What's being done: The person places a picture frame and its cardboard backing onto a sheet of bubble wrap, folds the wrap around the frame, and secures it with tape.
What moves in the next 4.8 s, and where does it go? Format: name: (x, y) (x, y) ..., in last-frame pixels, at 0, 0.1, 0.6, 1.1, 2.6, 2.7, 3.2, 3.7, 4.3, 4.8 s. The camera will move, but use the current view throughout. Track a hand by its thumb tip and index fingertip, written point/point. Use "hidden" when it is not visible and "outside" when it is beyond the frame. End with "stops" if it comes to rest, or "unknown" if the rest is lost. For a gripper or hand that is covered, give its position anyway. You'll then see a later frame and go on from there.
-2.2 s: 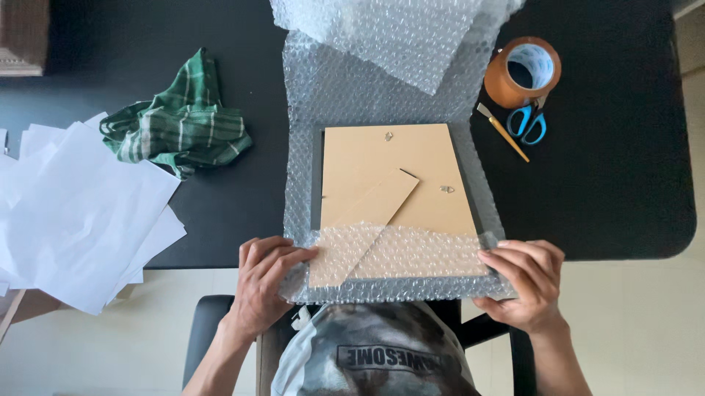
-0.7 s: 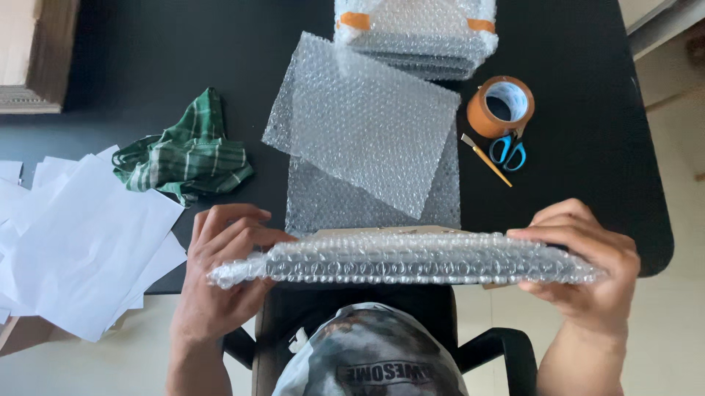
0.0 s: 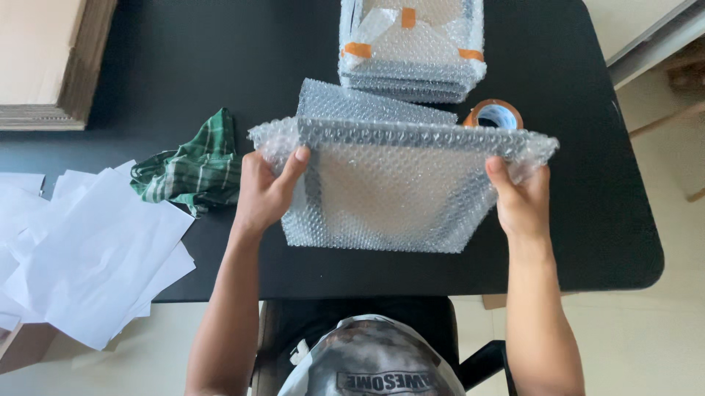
picture frame with brown backing: (394, 185) (396, 180) (382, 199) (381, 235) stops
sheet of bubble wrap: (391, 176) (393, 173) (380, 198) (378, 231) (374, 212) (377, 212) (377, 215) (384, 204) (376, 198) (380, 199)
left hand: (303, 155)/(288, 187) (308, 140)/(294, 172) (315, 136)/(306, 164) (317, 172)/(308, 198) (306, 52)/(302, 57) (316, 70)/(311, 59) (318, 127)/(330, 126) (433, 58)/(427, 22) (323, 124)/(283, 98) (310, 120)/(327, 129)
right hand: (472, 150)/(485, 146) (467, 133)/(480, 140) (443, 131)/(449, 137) (424, 165)/(429, 178) (435, 167)/(434, 170) (436, 166)/(434, 169) (432, 171)/(428, 167) (439, 171)/(431, 163) (432, 170)/(429, 171) (435, 173)/(433, 174)

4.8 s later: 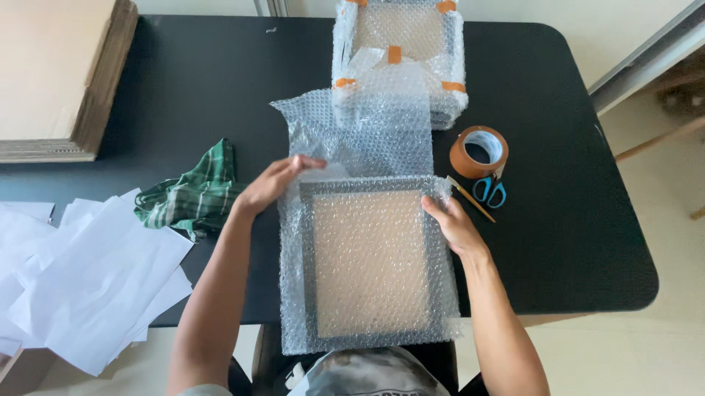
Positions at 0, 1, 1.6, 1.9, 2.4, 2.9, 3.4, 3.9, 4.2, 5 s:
left hand: (300, 149)/(317, 157) (316, 205)/(309, 222) (318, 190)/(306, 208) (300, 184)/(298, 201) (311, 209)/(304, 225) (301, 202)/(290, 212) (304, 217)/(288, 228) (299, 215)/(291, 222) (295, 215)/(286, 222) (306, 190)/(295, 178)
right hand: (419, 196)/(418, 198) (419, 182)/(419, 186) (419, 183)/(426, 205) (424, 176)/(427, 209) (421, 195)/(419, 203) (419, 200)/(430, 199) (418, 210)/(432, 210) (415, 211)/(432, 214) (425, 212)/(437, 214) (427, 185)/(435, 171)

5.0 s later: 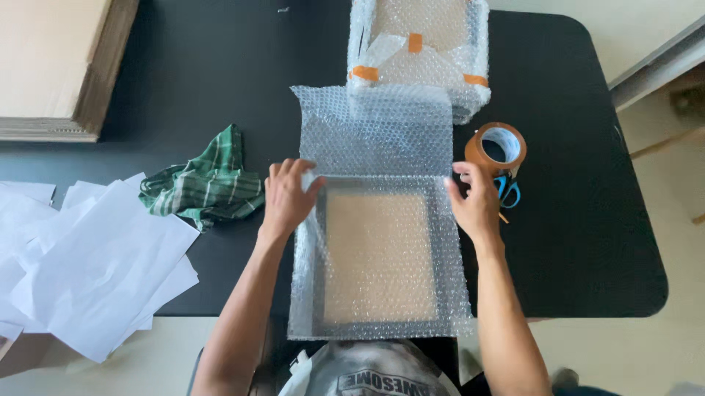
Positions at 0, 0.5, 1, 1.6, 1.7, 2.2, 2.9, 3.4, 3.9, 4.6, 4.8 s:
picture frame with brown backing: (379, 256) (381, 262) (382, 263) (381, 263) (381, 262) (383, 260) (380, 270) (383, 274) (385, 281) (385, 275) (385, 275)
sheet of bubble wrap: (378, 218) (378, 230) (377, 232) (378, 231) (378, 231) (377, 232) (377, 235) (377, 238) stops
left hand: (319, 183)/(308, 171) (354, 182)/(335, 181) (359, 183)/(335, 193) (350, 175)/(333, 183) (348, 168)/(332, 177) (296, 185)/(314, 184) (318, 211)/(317, 197) (318, 187)/(321, 177) (332, 183)/(339, 185) (342, 177)/(343, 179) (338, 182)/(339, 183)
right hand: (443, 183)/(453, 169) (395, 182)/(406, 186) (392, 180)/(406, 191) (389, 189)/(406, 184) (389, 189)/(407, 184) (394, 185)/(408, 181) (395, 186)/(409, 185) (394, 190)/(410, 187) (437, 151)/(427, 180) (447, 192)/(443, 185) (447, 193)/(444, 182)

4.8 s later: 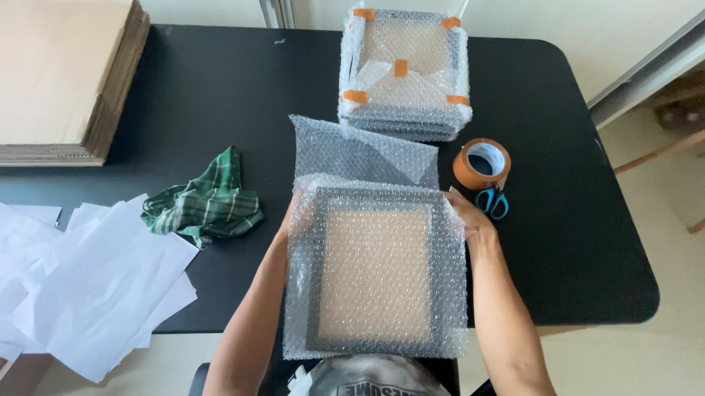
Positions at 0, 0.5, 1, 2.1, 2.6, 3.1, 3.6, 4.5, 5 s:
picture frame with brown backing: (374, 275) (373, 271) (373, 271) (375, 257) (375, 257) (375, 257) (375, 257) (373, 256) (372, 252)
sheet of bubble wrap: (374, 249) (371, 243) (372, 244) (373, 242) (373, 241) (373, 242) (379, 224) (374, 255) (373, 252)
left hand: (330, 192)/(332, 193) (317, 209)/(318, 206) (314, 224)/(316, 218) (279, 220)/(273, 201) (367, 212)/(359, 195) (391, 230)/(381, 201) (385, 211)/(378, 179) (370, 284)/(376, 275) (371, 268)/(375, 266)
right hand: (437, 202)/(435, 191) (425, 200)/(422, 194) (431, 225)/(425, 205) (459, 213)/(460, 206) (393, 198)/(397, 182) (386, 137)/(391, 135) (401, 107)/(402, 110) (403, 284)/(401, 278) (388, 324)/(379, 313)

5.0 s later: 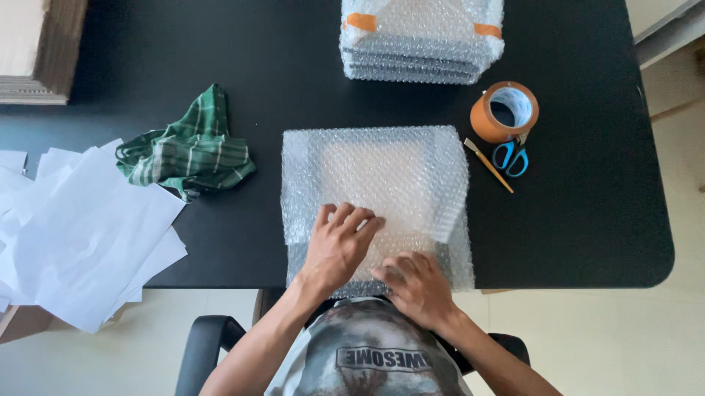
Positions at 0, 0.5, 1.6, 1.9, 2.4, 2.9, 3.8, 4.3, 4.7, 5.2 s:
picture frame with brown backing: (374, 211) (373, 180) stops
sheet of bubble wrap: (374, 209) (373, 179) (372, 175) (371, 176) stops
roll of brown packing tape: (504, 112) (504, 112) (504, 112) (504, 112) (505, 110) (397, 150) (373, 168) stops
left hand: (372, 227)/(377, 226) (369, 186)/(371, 187) (341, 211)/(332, 187) (356, 218)/(358, 205) (363, 215)/(355, 213) (358, 214)/(354, 209) (366, 168)/(363, 150) (354, 154)/(352, 150) (349, 154)/(355, 147) (351, 143)/(362, 140)
right hand: (387, 283)/(379, 273) (368, 257)/(374, 250) (378, 228)/(379, 212) (378, 230)/(379, 216) (485, 136)/(498, 114) (399, 188)/(406, 173) (368, 202)/(379, 196) (372, 202)/(377, 197) (369, 201)/(377, 193) (367, 197)/(378, 187)

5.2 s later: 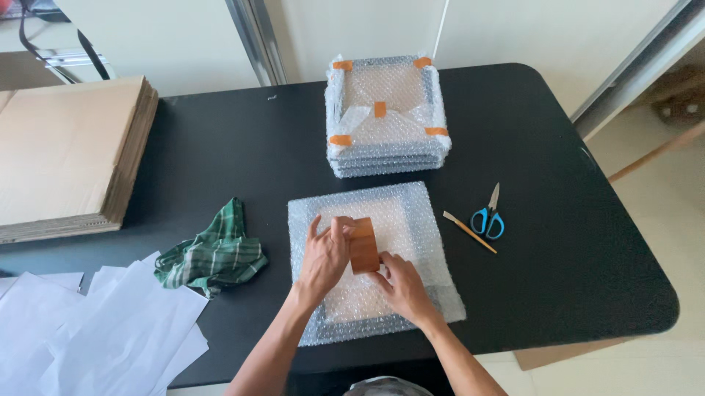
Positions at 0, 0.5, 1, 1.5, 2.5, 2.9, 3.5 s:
blue-handled scissors: (489, 216) (489, 216) (492, 211) (476, 212) (402, 237) (396, 238) (425, 225)
left hand: (343, 230)/(351, 226) (356, 264)/(347, 239) (365, 252)/(354, 228) stops
right hand: (365, 274)/(373, 264) (365, 283)/(370, 276) (486, 213)/(496, 212) (484, 226)/(484, 210) (400, 267)/(398, 230) (389, 260)/(389, 230) (415, 255)/(411, 219)

